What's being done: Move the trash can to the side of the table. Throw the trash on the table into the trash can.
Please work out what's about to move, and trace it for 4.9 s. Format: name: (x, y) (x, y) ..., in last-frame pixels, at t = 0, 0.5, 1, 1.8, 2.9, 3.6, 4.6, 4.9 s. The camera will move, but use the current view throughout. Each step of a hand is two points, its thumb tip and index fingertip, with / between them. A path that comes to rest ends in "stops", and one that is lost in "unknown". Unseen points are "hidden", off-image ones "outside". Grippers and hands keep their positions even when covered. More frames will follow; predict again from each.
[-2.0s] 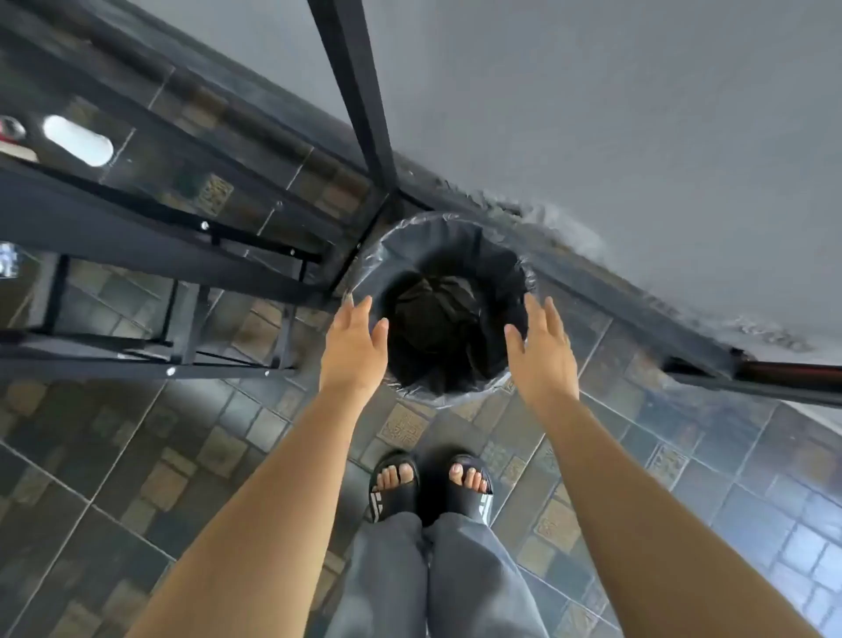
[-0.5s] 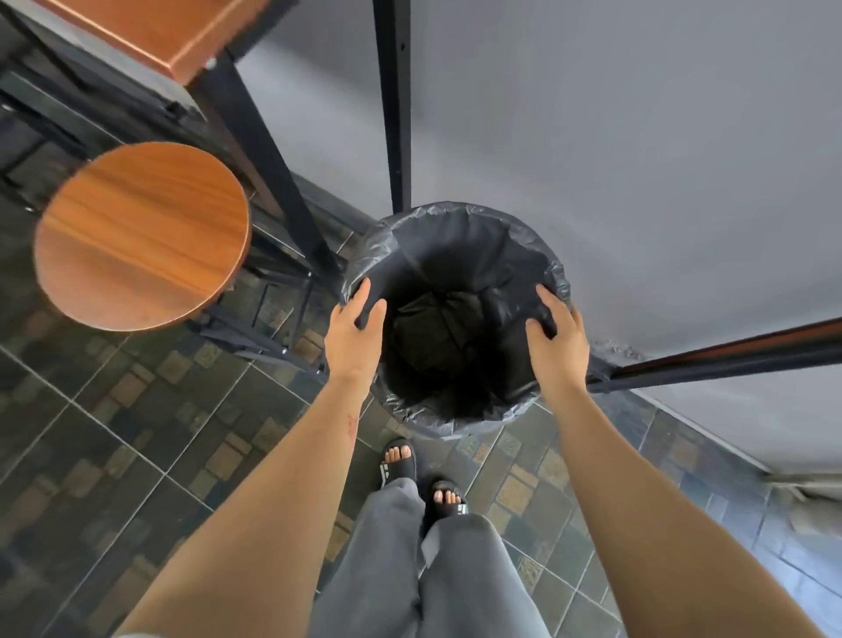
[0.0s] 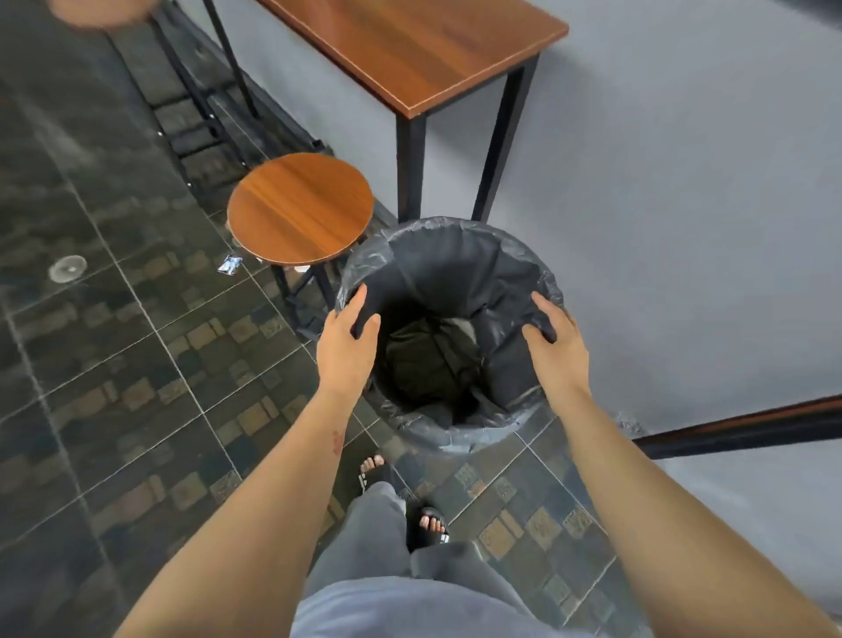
trash can with black liner: (450, 334) (231, 340) (17, 267) (91, 76) (157, 39) (161, 33) (167, 52) (177, 54)
white paper cup: hidden outside outside outside outside outside (212, 127) (212, 127)
left hand: (373, 314)/(363, 285) (114, 345)/(98, 301) outside (8, 53)/(5, 11) outside outside outside outside
right hand: (533, 323)/(536, 290) (305, 302)/(303, 263) (95, 222)/(102, 186) (148, 51)/(165, 30) outside outside outside outside

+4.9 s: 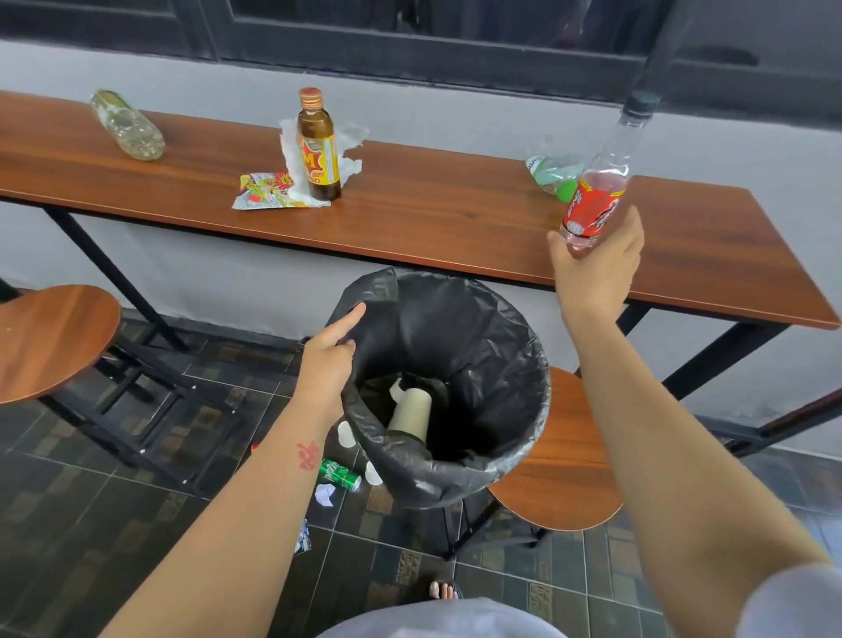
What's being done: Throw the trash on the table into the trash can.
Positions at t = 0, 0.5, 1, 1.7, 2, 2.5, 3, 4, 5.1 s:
trash can with black liner: (441, 385) (442, 378) (432, 382) (429, 396) (422, 392) (434, 381) (442, 369) (421, 380) (295, 413)
clear bottle with red label: (605, 182) (599, 178) (433, 328) (401, 404) stops
crushed bottle with green label: (555, 175) (555, 175) (555, 175) (555, 175) (555, 175) (555, 175) (555, 175) (448, 255) (337, 391)
left hand: (351, 343)/(366, 307) (353, 332)/(363, 301) (343, 340)/(352, 303) (331, 351)/(338, 309) (334, 344)/(342, 307) (344, 335)/(353, 300) (352, 336)/(361, 299) (329, 340)/(336, 302) (191, 382)/(194, 333)
right hand: (556, 232)/(634, 210) (559, 212)/(602, 202) (433, 372)/(457, 334) (426, 410)/(408, 366) (426, 363)/(433, 316) (533, 219)/(562, 182) (540, 189)/(563, 142) (465, 306)/(469, 258) (294, 395)/(299, 346)

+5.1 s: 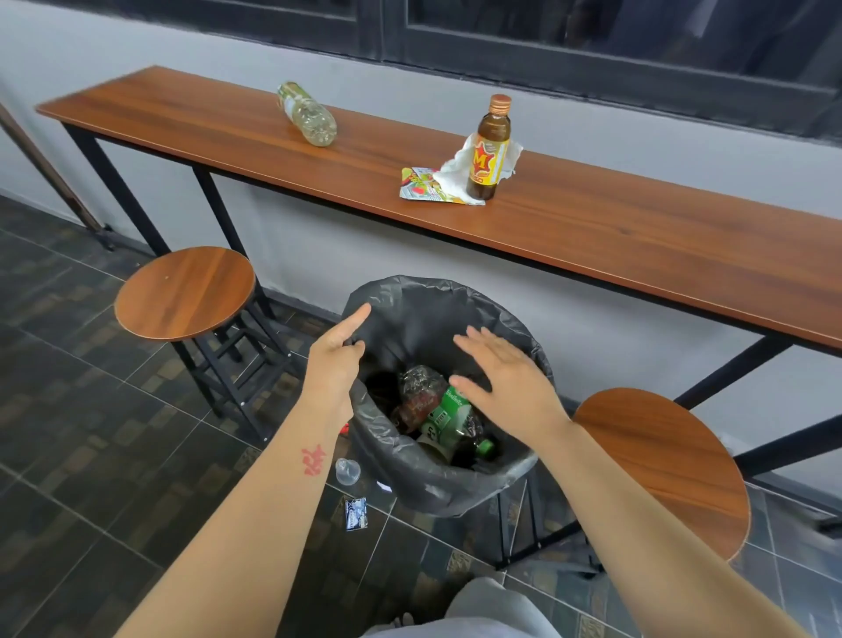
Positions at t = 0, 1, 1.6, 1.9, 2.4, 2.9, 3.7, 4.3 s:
trash can with black liner: (445, 392) (427, 324) (422, 316) (425, 312) (412, 312) (404, 323) (373, 326) (300, 282)
brown glass bottle with yellow label: (489, 150) (489, 148) (479, 148) (462, 150) (426, 199) (387, 319) (335, 341) (335, 341)
white tissue: (467, 170) (467, 170) (453, 187) (442, 189) (424, 253) (392, 359) (330, 328) (330, 328)
colorful snack wrapper: (429, 187) (429, 187) (429, 187) (412, 196) (386, 252) (336, 318) stops
left hand: (360, 347)/(369, 304) (346, 294)/(352, 260) (346, 280)/(353, 247) (344, 278)/(351, 244) (333, 277)/(337, 241) (323, 285)/(328, 251) (295, 297)/(297, 263) (216, 258)/(221, 228)
right hand: (452, 375)/(455, 331) (468, 156)/(505, 131) (454, 162)/(482, 147) (434, 153)/(464, 147) (403, 215)/(428, 195) (390, 336)/(400, 308) (359, 280)/(362, 246) (292, 142)/(318, 103)

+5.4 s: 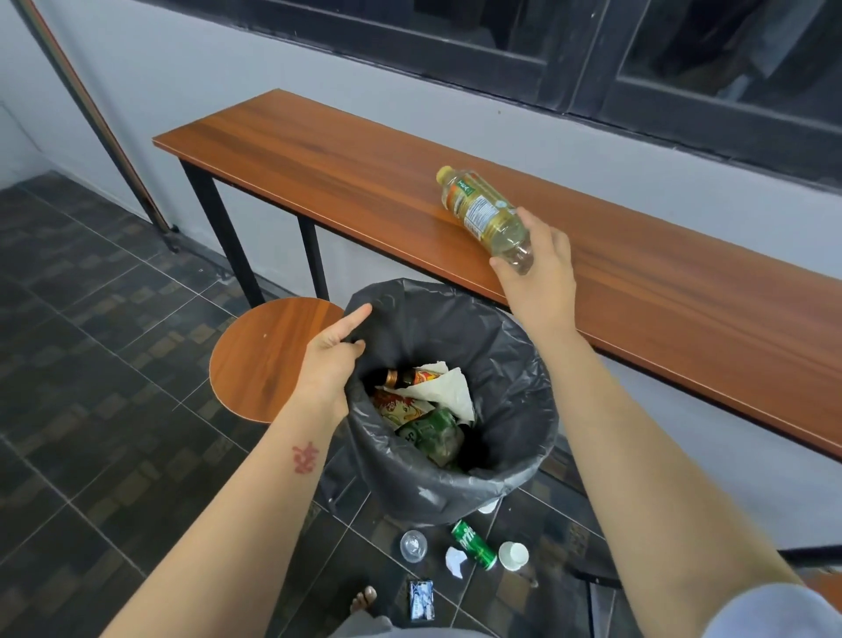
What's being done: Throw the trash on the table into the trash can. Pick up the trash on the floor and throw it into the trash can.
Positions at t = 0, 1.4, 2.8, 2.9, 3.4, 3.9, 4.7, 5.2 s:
trash can with black liner: (450, 399) (508, 542) (416, 598) (398, 610) outside (304, 594) (293, 580) (293, 580)
clear bottle with yellow cap: (485, 218) (489, 524) (299, 574) stops
left hand: (359, 345)/(373, 308) (409, 506)/(409, 452) outside/(299, 584) outside/(284, 604) outside (260, 625)/(238, 612) (250, 601)/(227, 592) (369, 555)/(355, 535)
right hand: (496, 260)/(524, 209) (532, 564)/(518, 498) (489, 544)/(494, 488) (470, 560)/(475, 505) (398, 603)/(399, 559) (341, 554)/(341, 523) (321, 542)/(324, 512) (410, 531)/(415, 506)

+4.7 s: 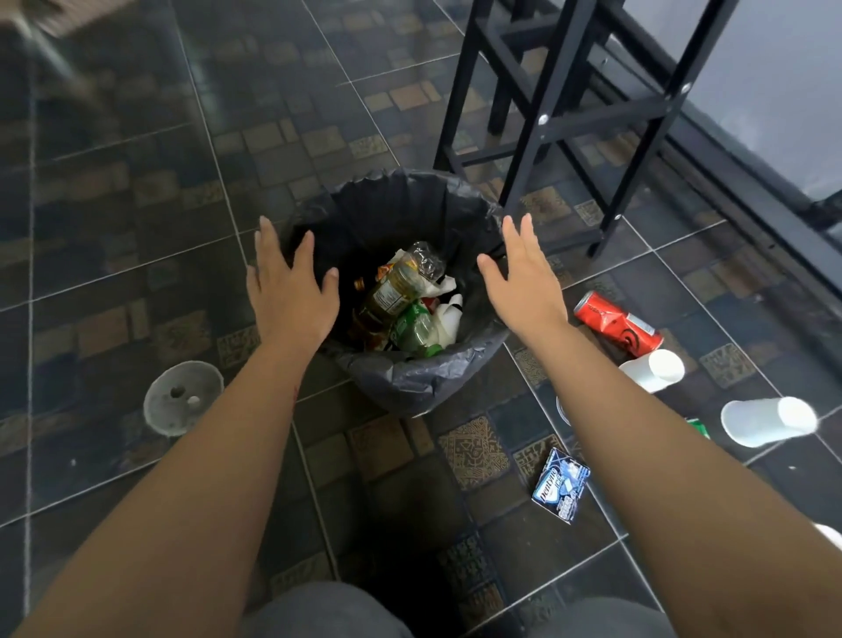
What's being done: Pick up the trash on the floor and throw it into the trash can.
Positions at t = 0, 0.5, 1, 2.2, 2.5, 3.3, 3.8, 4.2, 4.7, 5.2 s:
clear plastic cup: hidden (602, 410) (613, 397) (627, 317) (505, 264) hidden hidden hidden hidden hidden
white paper cup: (653, 371) (653, 371) (651, 376) (670, 296) (650, 238) (465, 304) stops
blue gum packet: (560, 484) (560, 484) (560, 484) (560, 484) (560, 484) (560, 484) (560, 484) (572, 479) (567, 467) (582, 367)
crumpled white paper: hidden (656, 485) (656, 485) (656, 485) (656, 485) (656, 485) (656, 485) (643, 465) (649, 454) (671, 405)
left hand: (331, 268)/(305, 233) (575, 315)/(560, 268) (620, 413)/(620, 362) (622, 326)/(601, 261) (510, 283)/(480, 233) (442, 333)/(416, 304) (597, 459)/(586, 406) (585, 504)/(557, 440) (568, 490)/(555, 443) (575, 383)/(569, 355)
right hand: (483, 253)/(508, 215) (643, 352)/(672, 319) (645, 385)/(676, 346) (671, 315)/(701, 312) (658, 269)/(712, 237) (492, 320)/(492, 288) (638, 442)/(653, 408) (636, 491)/(633, 447) (658, 497)/(639, 454) (667, 411)/(667, 380)

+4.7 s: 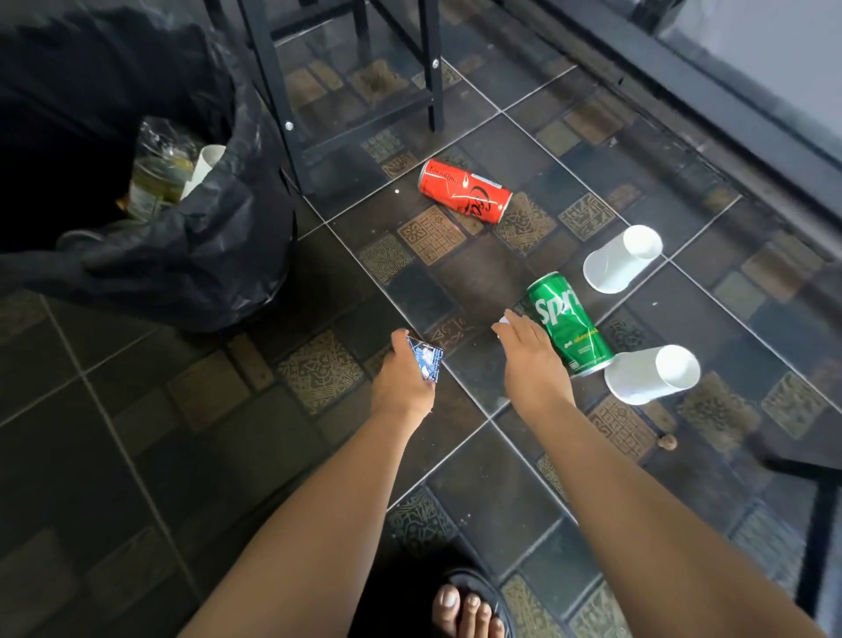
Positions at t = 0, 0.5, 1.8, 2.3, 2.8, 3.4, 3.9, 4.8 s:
blue gum packet: (424, 359) (355, 221) hidden hidden hidden hidden hidden hidden
crumpled white paper: (505, 322) (482, 246) hidden hidden hidden hidden hidden (196, 238)
green Sprite can: (570, 324) (570, 324) (570, 324) (570, 324) (559, 326) (510, 218) outside outside
white paper cup: (651, 374) (651, 374) (651, 374) (651, 374) (647, 370) (601, 266) outside (152, 119)
left hand: (427, 382)/(408, 338) (356, 242)/(347, 212) (166, 193)/(135, 142) (552, 324)/(544, 258) (555, 349)/(590, 310) (506, 251)/(475, 193) outside (14, 125)/outside
right hand: (522, 365)/(500, 327) (484, 258)/(478, 222) (254, 185)/(258, 134) (603, 301)/(634, 270) (637, 379)/(670, 334) (589, 274)/(650, 236) (276, 7)/outside (139, 87)/(175, 29)

